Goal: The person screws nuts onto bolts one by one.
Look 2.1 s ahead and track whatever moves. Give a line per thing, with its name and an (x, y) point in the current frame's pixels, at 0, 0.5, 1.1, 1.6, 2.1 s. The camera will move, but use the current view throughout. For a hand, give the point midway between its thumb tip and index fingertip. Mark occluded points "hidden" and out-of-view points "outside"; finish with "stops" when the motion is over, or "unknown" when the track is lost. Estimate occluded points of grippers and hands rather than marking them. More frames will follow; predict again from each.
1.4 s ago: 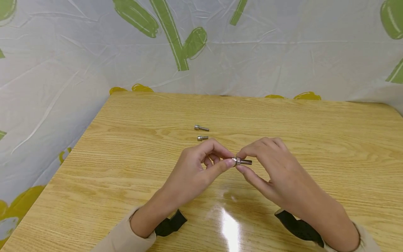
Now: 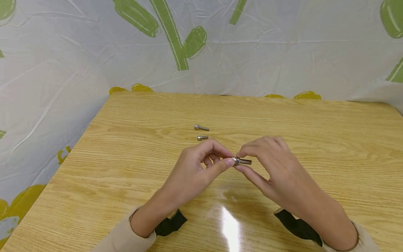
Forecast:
silver bolt: (241, 161) (238, 158) (207, 139) (204, 143) (195, 142)
silver hex nut: (237, 161) (234, 158) (205, 139) (203, 143) (192, 142)
left hand: (240, 160) (237, 157) (210, 139) (209, 142) (198, 140)
right hand: (245, 164) (244, 159) (245, 148) (252, 151) (252, 152)

